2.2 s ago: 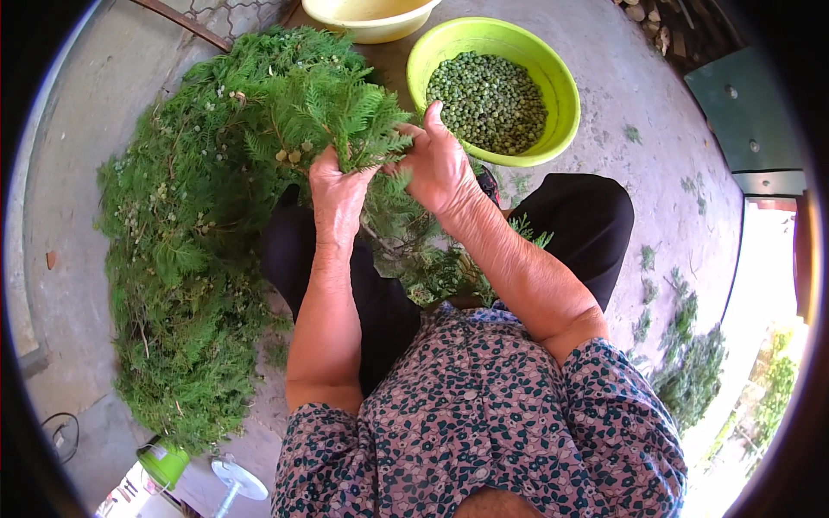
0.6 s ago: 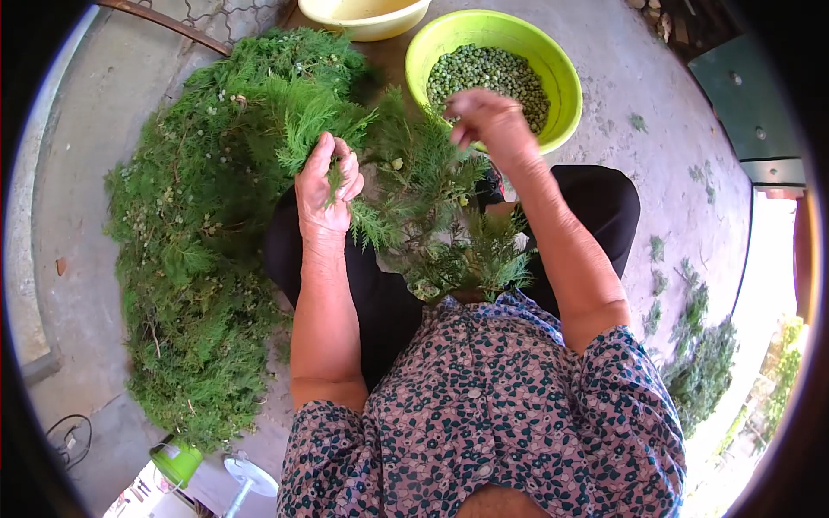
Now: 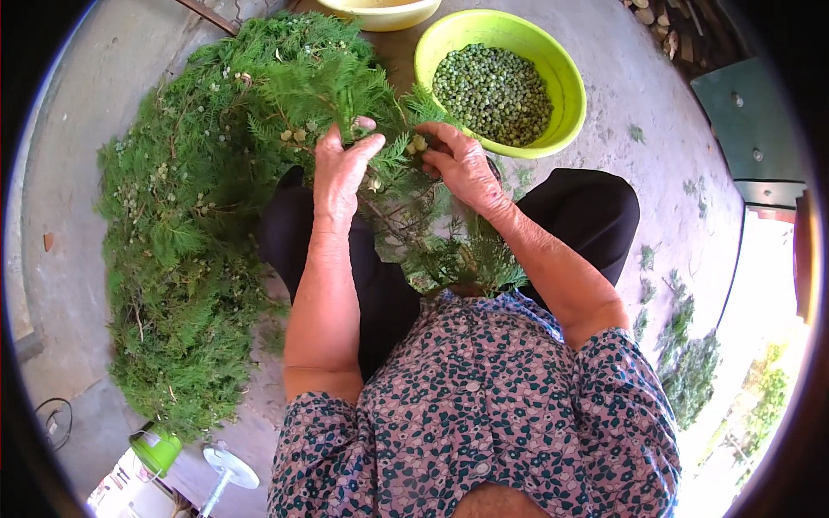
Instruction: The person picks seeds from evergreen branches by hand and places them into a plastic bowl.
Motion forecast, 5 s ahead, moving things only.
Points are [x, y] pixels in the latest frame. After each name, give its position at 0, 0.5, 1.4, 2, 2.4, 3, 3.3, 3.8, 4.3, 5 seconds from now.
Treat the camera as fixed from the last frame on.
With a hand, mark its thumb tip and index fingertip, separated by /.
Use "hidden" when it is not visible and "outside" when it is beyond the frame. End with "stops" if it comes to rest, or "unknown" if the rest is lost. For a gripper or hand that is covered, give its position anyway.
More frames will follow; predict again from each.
left hand: [379, 137]/[373, 124] [412, 169]/[405, 156] [412, 159]/[405, 164] [402, 156]/[399, 156] [399, 151]/[400, 148] [411, 153]/[405, 153] [410, 155]/[399, 157] [409, 151]/[403, 148] [414, 154]/[412, 151] [413, 149]/[410, 153]
right hand: [427, 158]/[418, 135] [428, 157]/[419, 130] [422, 157]/[422, 130] [443, 157]/[432, 123] [442, 149]/[426, 130] [425, 160]/[423, 138] [421, 161]/[418, 140] [436, 136]/[434, 127] [412, 143]/[417, 139] [443, 125]/[437, 132]

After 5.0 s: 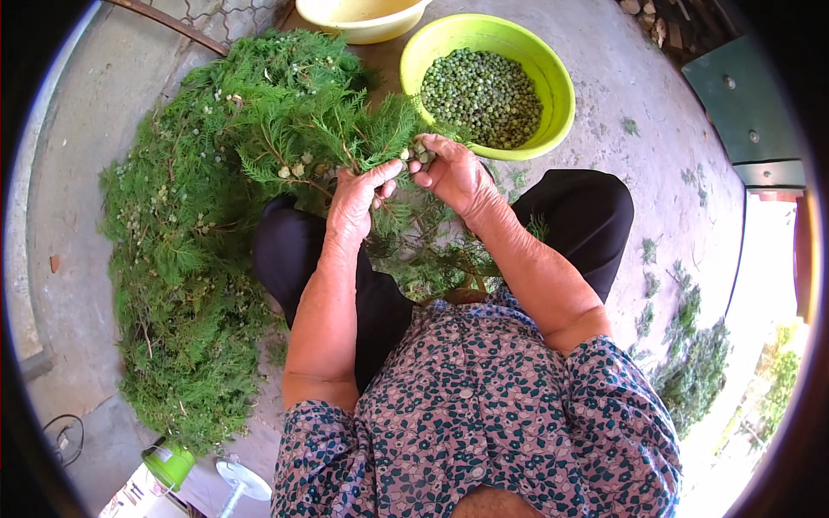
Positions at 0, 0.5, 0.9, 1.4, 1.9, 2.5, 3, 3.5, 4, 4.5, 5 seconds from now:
handful of green seed cones: [422, 154] [424, 151] [425, 148] hidden hidden hidden hidden hidden hidden [411, 198] [514, 81]
left hand: [399, 162]/[396, 165] [389, 146]/[384, 154] [391, 154]/[387, 158] [406, 167]/[400, 159] [394, 163]/[390, 164] [397, 161]/[394, 161] [393, 158]/[395, 163] [368, 135]/[376, 147] [371, 136]/[368, 155] [381, 139]/[373, 163] [357, 135]/[362, 148]
right hand: [427, 135]/[422, 143] [416, 149]/[408, 150] [429, 134]/[424, 136] [416, 136]/[412, 134] [424, 140]/[428, 134] [402, 148]/[401, 153] [421, 141]/[416, 142] [406, 174]/[408, 175] [381, 190]/[379, 172] [398, 168]/[392, 173] [539, 75]/[512, 71]

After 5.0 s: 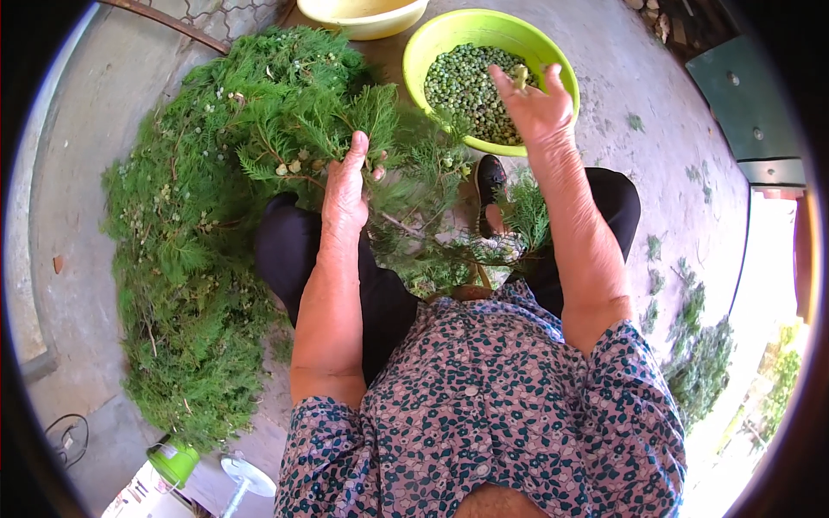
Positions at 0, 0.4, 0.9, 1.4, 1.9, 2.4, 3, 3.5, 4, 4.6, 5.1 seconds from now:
evergreen branch with seed cones: [373, 168] [383, 161] [383, 166] [391, 174] [388, 173] [382, 183] [383, 186] [385, 187] stops
left hand: [361, 131]/[367, 143] [370, 140]/[363, 134] [385, 156]/[376, 129] [378, 134]/[376, 131] [391, 178]/[367, 160] [394, 198]/[390, 202] [397, 203]/[398, 208] [401, 197]/[402, 201] [401, 196]/[403, 211] [391, 189]/[395, 198] [370, 181]/[372, 196]
right hand: [544, 71]/[517, 67] [551, 89]/[544, 86] [519, 105]/[504, 109] [432, 195]/[432, 200] [411, 201]/[412, 207] [410, 203]/[414, 202] [413, 198]/[414, 198] [416, 194]/[414, 173] [407, 200]/[407, 185] [450, 173]/[445, 166] [468, 150]/[466, 146]

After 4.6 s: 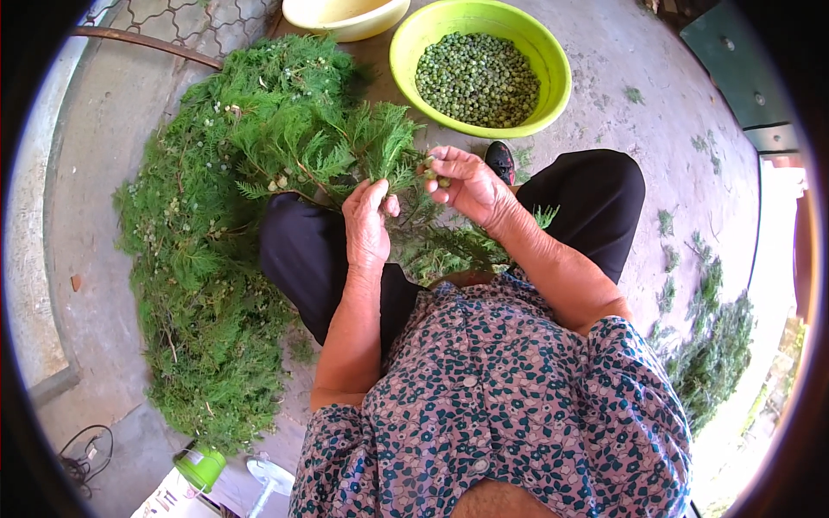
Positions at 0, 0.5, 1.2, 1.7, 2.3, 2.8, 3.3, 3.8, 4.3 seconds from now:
evergreen branch with seed cones: [373, 181] [375, 186] [389, 194] [393, 194] [397, 193] [393, 199] [400, 202] [403, 204] [407, 213]
left hand: [381, 181]/[386, 190] [360, 176]/[364, 190] [381, 172]/[381, 160] [413, 197]/[403, 180] [402, 192]/[395, 175] [389, 186]/[383, 174] [405, 188]/[404, 186] [394, 195]/[397, 189] [400, 201]/[403, 192]
right hand: [437, 159]/[433, 154] [458, 136]/[456, 132] [417, 196]/[422, 203] [416, 208]/[415, 211] [425, 221]/[415, 207] [438, 182]/[433, 175] [424, 170]/[426, 163] [457, 149]/[460, 146] [420, 183]/[417, 163]

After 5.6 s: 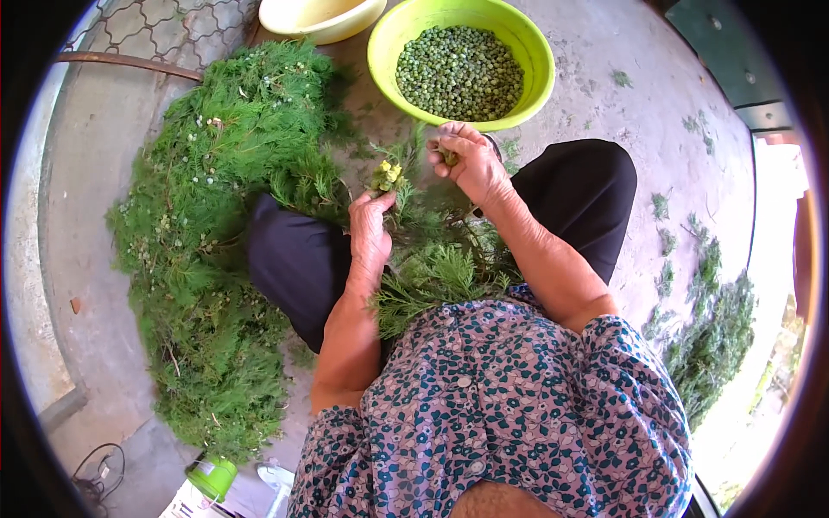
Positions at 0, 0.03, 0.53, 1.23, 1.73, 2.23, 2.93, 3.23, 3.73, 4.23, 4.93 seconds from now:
handful of green seed cones: [448, 157] [449, 159] hidden hidden hidden [455, 167] [448, 171] [419, 174] [476, 160] [469, 143] hidden
right hand: [449, 131]/[440, 132] [444, 136]/[437, 138] [417, 160]/[415, 155] [418, 170]/[409, 161] [416, 164]/[420, 154] [440, 142]/[439, 136] [433, 151]/[432, 144] [404, 181]/[405, 172] [463, 129]/[459, 135] [458, 116]/[454, 123] [411, 190]/[412, 195]

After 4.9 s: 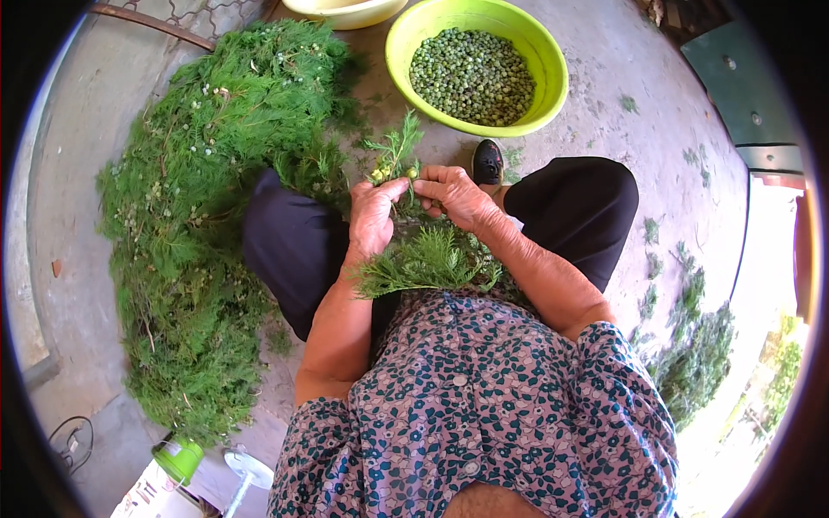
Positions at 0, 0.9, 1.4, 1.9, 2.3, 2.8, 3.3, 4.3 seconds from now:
evergreen branch with seed cones: [402, 214] [406, 217] [405, 214] [415, 212] [418, 219] [419, 220] [408, 217] [413, 222]
handful of green seed cones: hidden hidden [467, 168] [503, 71] hidden hidden hidden hidden
handful of green seed cones: hidden hidden hidden hidden hidden hidden [441, 166] [424, 160]
right hand: [416, 186]/[415, 190] [425, 183]/[425, 172] [468, 143]/[465, 147] [551, 60]/[536, 57] [426, 170]/[418, 154] [433, 163]/[428, 162] [441, 166]/[440, 157] [428, 160]/[424, 155]

